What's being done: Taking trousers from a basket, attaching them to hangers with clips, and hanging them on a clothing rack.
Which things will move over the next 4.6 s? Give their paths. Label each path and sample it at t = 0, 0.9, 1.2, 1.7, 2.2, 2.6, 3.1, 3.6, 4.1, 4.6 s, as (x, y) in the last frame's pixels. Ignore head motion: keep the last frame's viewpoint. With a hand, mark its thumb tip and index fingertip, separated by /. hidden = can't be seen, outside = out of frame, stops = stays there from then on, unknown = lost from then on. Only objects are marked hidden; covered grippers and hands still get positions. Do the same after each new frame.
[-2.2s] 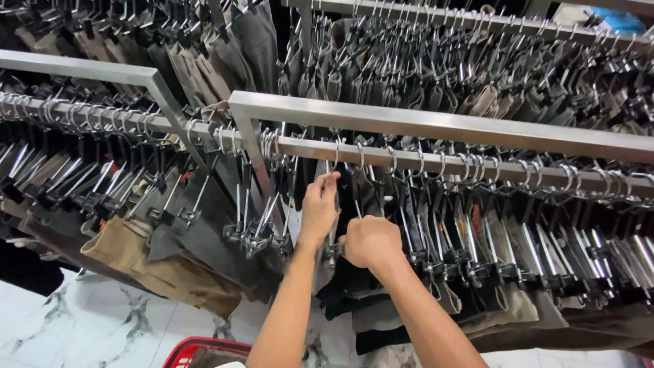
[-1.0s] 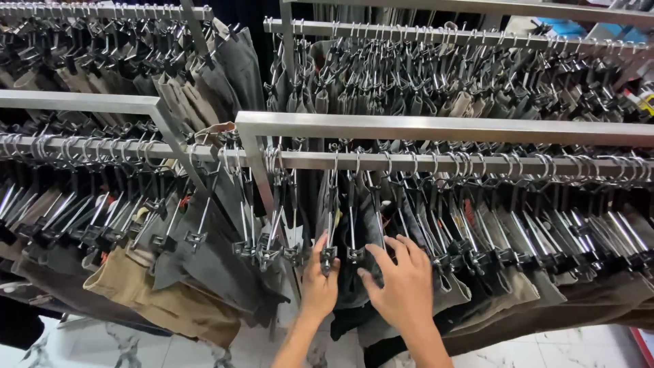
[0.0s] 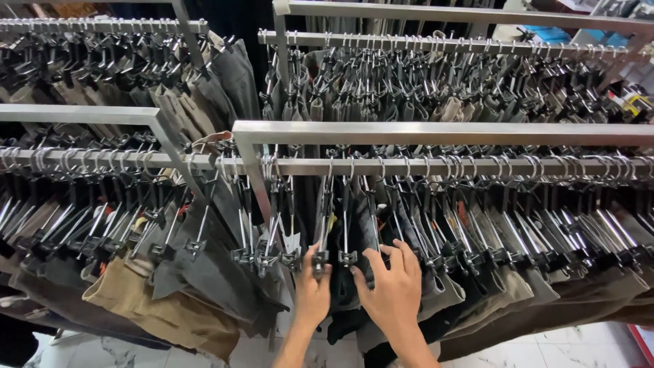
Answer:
grey trousers on clip hanger: (323, 225) (323, 239) (323, 237) (324, 236) (325, 232) (321, 227) (320, 257) (320, 257) hidden hidden
left hand: (329, 263)/(320, 244) (328, 297)/(333, 271) (321, 298)/(321, 281) (331, 297)/(324, 284) (317, 295)/(326, 286) (333, 282)/(329, 275) outside/(363, 350) outside outside outside
right hand: (358, 268)/(366, 255) (360, 268)/(367, 256) (359, 269)/(362, 249) (339, 276)/(353, 251) (332, 305)/(353, 252) (355, 294)/(356, 254) (364, 356)/(361, 324) outside outside outside

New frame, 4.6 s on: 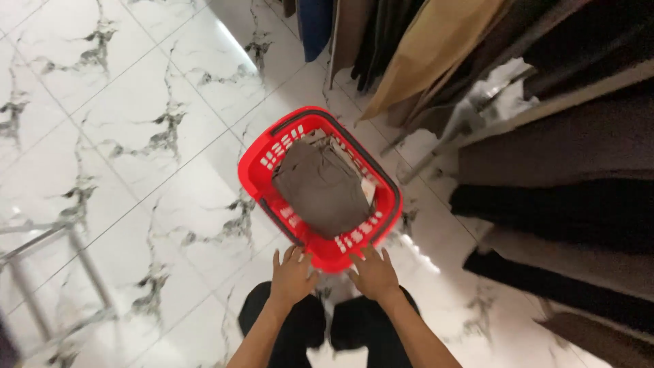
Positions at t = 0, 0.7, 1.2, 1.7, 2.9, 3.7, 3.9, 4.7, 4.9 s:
olive-grey trousers with label: (322, 189) (320, 197) (308, 200) (308, 209) (302, 215) (305, 207) (311, 205) (349, 189) (367, 231)
left hand: (316, 271)/(310, 256) (315, 234)/(306, 236) (313, 232)/(301, 210) (307, 238)/(304, 226) (302, 234)/(303, 218) (314, 236)/(321, 220) (320, 233)/(303, 199) (327, 205)/(311, 186) (350, 237)/(354, 228)
right hand: (349, 272)/(351, 254) (354, 223)/(362, 211) (338, 251)/(325, 239) (326, 253)/(327, 242) (338, 234)/(336, 232) (328, 251)/(326, 227) (332, 244)/(332, 229) (372, 212)/(389, 199) (414, 239)/(419, 204)

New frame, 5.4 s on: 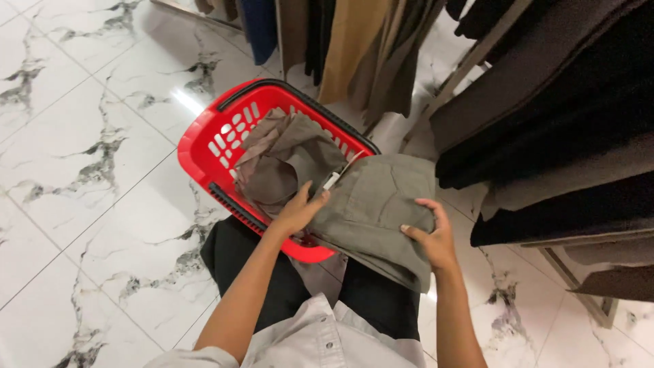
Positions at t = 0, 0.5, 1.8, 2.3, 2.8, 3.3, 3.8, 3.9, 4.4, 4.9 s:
olive-grey trousers with label: (368, 210) (368, 209) (371, 211) (364, 207) outside hidden hidden hidden hidden hidden
left hand: (332, 193)/(311, 183) (334, 209)/(314, 171) (332, 229)/(328, 227) (320, 214)/(301, 201) outside unknown
right hand: (401, 229)/(417, 201) (389, 227)/(399, 211) (383, 171)/(373, 130) (340, 160)/(346, 147) outside unknown

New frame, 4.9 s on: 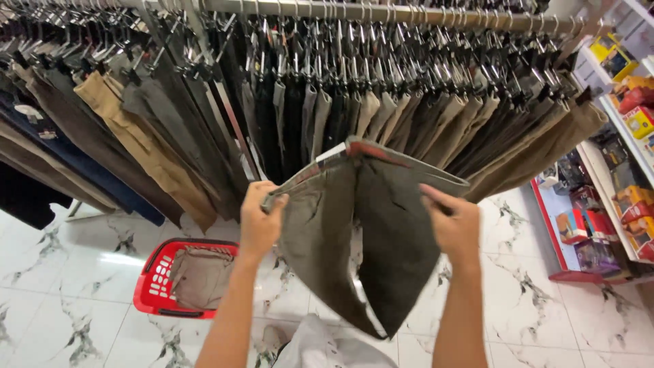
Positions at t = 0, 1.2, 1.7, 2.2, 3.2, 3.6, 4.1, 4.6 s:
olive-grey trousers with label: (358, 225) (289, 206) (286, 191) (278, 165) (235, 138) (219, 129) (220, 130) (217, 143)
left hand: (284, 193)/(281, 194) (258, 181)/(257, 185) (252, 172)/(268, 171) (258, 156)/(265, 151) (227, 139)/(229, 137) (218, 138)/(221, 122) (213, 125)/(223, 111) (215, 146)/(214, 142)
right hand: (426, 205)/(424, 188) (325, 160)/(317, 152) (335, 137)/(330, 135) (320, 113)/(313, 109) (280, 82)/(280, 82) (252, 75)/(261, 81) (250, 120)/(254, 109) (227, 113)/(227, 103)

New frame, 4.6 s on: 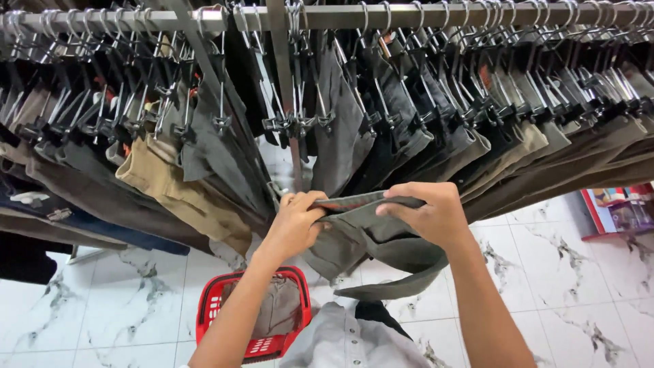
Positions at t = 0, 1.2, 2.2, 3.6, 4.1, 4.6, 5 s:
olive-grey trousers with label: (353, 235) (336, 233) (316, 239) (339, 216) (329, 224) (350, 244) (378, 264)
metal hanger with black clips: hidden hidden (319, 83) (374, 133) (383, 200) (362, 223) (363, 232)
left hand: (326, 222)/(322, 218) (337, 215)/(319, 223) (346, 210)/(322, 233) (350, 193)/(324, 212) (379, 226)/(351, 237) (387, 236)/(363, 248) (391, 241)/(364, 255)
right hand: (380, 205)/(384, 195) (384, 165)/(391, 191) (324, 100)/(327, 81) (412, 130)/(396, 164) (423, 176)/(433, 219) (448, 210)/(440, 187) (418, 242)/(428, 230)

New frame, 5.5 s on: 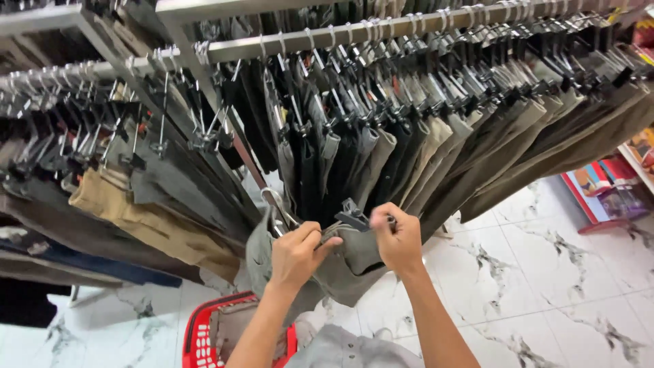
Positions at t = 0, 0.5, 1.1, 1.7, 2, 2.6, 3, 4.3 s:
olive-grey trousers with label: (332, 266) (357, 273) (385, 280) (384, 275) (376, 265) (378, 264) (380, 267) (364, 267)
metal hanger with black clips: (301, 227) (323, 229) (341, 220) (329, 216) (305, 229) (280, 233) (300, 245) (285, 236)
left hand: (339, 238)/(315, 249) (359, 242)/(336, 247) (341, 199)/(373, 211) (343, 181)/(367, 199) (368, 184)/(342, 191) (365, 208)/(356, 210) (373, 250)/(371, 228) (346, 240)/(350, 226)
right hand: (371, 211)/(371, 226) (376, 225)/(376, 217) (367, 230)/(370, 219) (382, 221)/(390, 211) (394, 214)/(402, 210) (377, 215)/(389, 216) (382, 212)/(395, 215) (387, 221)/(382, 219)

